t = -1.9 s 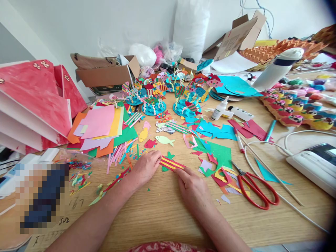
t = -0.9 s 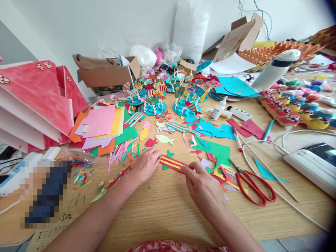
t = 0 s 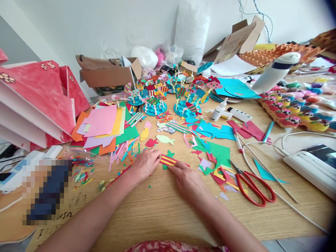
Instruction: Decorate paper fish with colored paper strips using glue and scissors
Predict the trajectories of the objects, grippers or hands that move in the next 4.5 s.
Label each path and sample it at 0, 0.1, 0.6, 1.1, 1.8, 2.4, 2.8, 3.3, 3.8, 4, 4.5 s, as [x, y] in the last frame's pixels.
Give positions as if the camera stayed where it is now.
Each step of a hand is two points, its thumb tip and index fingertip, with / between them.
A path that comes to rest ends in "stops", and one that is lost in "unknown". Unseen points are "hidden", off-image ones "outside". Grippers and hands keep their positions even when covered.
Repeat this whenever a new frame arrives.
left hand: [158, 157]/[159, 161] [156, 155]/[158, 158] [156, 163]/[165, 165] [161, 165]/[168, 165] [158, 169]/[165, 167] [158, 172]/[165, 168] [159, 173]/[165, 167] [159, 174]/[165, 168] [160, 170]/[165, 167] [160, 169]/[166, 166] [154, 164]/[166, 163]
right hand: [177, 173]/[169, 172] [177, 173]/[169, 173] [177, 172]/[168, 171] [180, 169]/[170, 168] [176, 173]/[166, 169] [176, 174]/[166, 169] [178, 171]/[165, 165] [178, 171]/[165, 163] [178, 172]/[167, 168] [181, 173]/[168, 167] [183, 176]/[169, 170]

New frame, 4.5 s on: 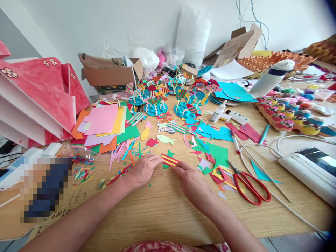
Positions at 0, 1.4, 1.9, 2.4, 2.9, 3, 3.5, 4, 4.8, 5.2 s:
left hand: [155, 162]/[166, 162] [157, 164]/[165, 163] [156, 166]/[167, 163] [152, 167]/[165, 163] [148, 155]/[153, 154] [140, 149]/[141, 150] [129, 148]/[133, 149] [129, 152]/[133, 154] [126, 150]/[130, 149] [127, 154]/[135, 153]
right hand: [183, 174]/[169, 169] [187, 176]/[175, 173] [195, 177]/[182, 173] [193, 181]/[180, 177] [188, 176]/[184, 182] [185, 179]/[184, 185] [170, 187]/[163, 188] [167, 191]/[163, 196] stops

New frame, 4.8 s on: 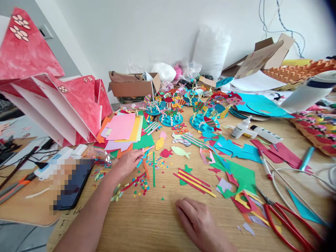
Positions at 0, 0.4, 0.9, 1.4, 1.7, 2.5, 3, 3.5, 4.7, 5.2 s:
left hand: [141, 158]/[145, 157] [141, 162]/[149, 162] [142, 161]/[150, 162] [139, 157]/[143, 157] [135, 154]/[137, 155] [130, 153]/[132, 155] [144, 154]/[147, 156] [145, 149]/[142, 153] [148, 145]/[147, 146] [144, 142]/[144, 144]

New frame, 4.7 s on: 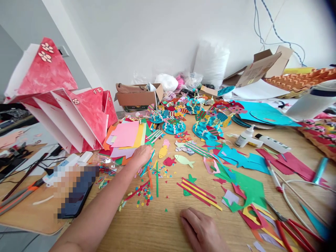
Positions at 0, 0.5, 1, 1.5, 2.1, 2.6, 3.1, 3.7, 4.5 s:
wider yellow paper strip: hidden [142, 160] [144, 155] [143, 152] [143, 143] [149, 142] [151, 143] [147, 145] [166, 161]
left hand: [151, 153]/[151, 153] [148, 150]/[147, 151] [145, 146]/[144, 146] [145, 144]/[142, 143] [142, 144]/[142, 140] [140, 145]/[143, 140] [141, 142]/[145, 141] [147, 145]/[145, 146] [171, 162]/[167, 166]
right hand: [184, 219]/[181, 225] [184, 218]/[182, 226] [184, 218]/[181, 225] [163, 175]/[157, 173] [143, 151]/[146, 154] [147, 149]/[148, 153] [150, 149]/[151, 153] [152, 153]/[153, 156] [171, 173]/[172, 180]

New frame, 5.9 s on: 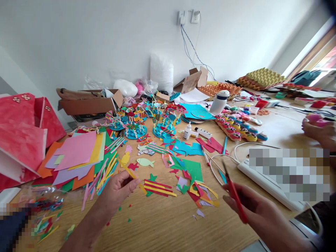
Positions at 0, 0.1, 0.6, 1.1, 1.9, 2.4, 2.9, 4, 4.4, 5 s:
red-handled scissors: [235, 195] [219, 195] [186, 177] [183, 173] [187, 199] [185, 204] [185, 202] stops
wider yellow paper strip: [134, 178] [144, 175] [162, 162] [164, 159] [157, 156] [161, 158] [162, 156] [163, 156] [164, 157] [166, 158]
left hand: [142, 180]/[138, 188] [151, 179]/[146, 186] [170, 169]/[167, 177] [170, 174]/[170, 176] [163, 164]/[165, 167] [169, 167]/[169, 168] [171, 167]/[172, 166] [173, 166]/[172, 165] [173, 167]/[174, 166] [174, 168]/[174, 168]
right hand: [222, 197]/[224, 196] [206, 198]/[210, 202] [171, 181]/[179, 179] [168, 175]/[176, 176] [178, 189]/[181, 202] [175, 195]/[181, 212] [176, 192]/[182, 210] [175, 192]/[183, 207] [175, 190]/[184, 206] [179, 192]/[186, 207]

